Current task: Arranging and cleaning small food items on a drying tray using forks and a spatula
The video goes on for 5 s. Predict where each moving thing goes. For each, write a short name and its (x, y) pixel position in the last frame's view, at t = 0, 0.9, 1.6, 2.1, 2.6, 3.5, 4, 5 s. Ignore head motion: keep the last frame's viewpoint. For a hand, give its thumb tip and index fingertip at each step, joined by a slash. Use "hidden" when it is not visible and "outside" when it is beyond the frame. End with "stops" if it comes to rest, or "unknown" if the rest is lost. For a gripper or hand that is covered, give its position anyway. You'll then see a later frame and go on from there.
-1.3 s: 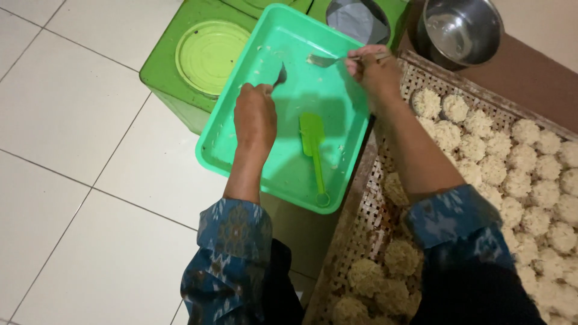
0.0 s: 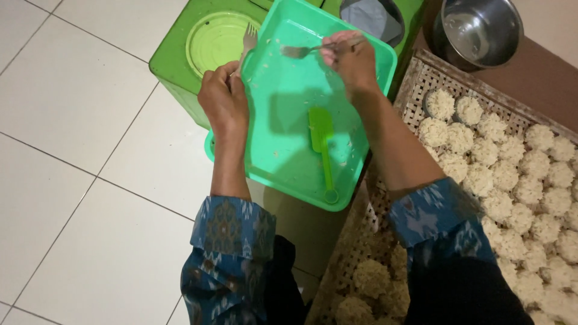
metal fork: (244, 54) (245, 58) (242, 54) (243, 54) (242, 55) (243, 54) (242, 53) (277, 66)
metal fork: (321, 48) (318, 48) (309, 47) (298, 60) (305, 46) (312, 108) (368, 76) (533, 121)
left hand: (233, 80)/(239, 66) (235, 82)/(239, 69) (232, 76)/(237, 65) (234, 77)/(234, 64) (233, 77)/(233, 67) (233, 74)/(231, 61) (232, 75)/(231, 64) (260, 83)/(263, 78)
right hand: (339, 39)/(334, 40) (330, 43)/(327, 44) (321, 38)/(319, 33) (313, 43)/(309, 48) (327, 31)/(322, 33) (319, 87)/(315, 95) (386, 51)/(378, 62) outside/(566, 113)

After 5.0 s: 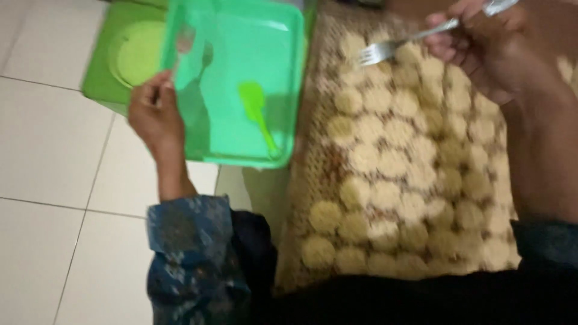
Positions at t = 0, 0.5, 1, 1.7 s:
green plastic tray: (235, 81) (252, 107) stops
metal fork: (176, 63) (293, 164) (284, 204) (279, 233)
metal fork: (429, 32) (420, 170) (397, 174) (335, 195)
left hand: (167, 86)/(168, 79) (276, 173)/(282, 168) (273, 218)/(271, 208) (274, 244)/(272, 239)
right hand: (471, 7)/(453, 13) (444, 161)/(429, 170) (416, 172)/(398, 168) (353, 190)/(340, 189)

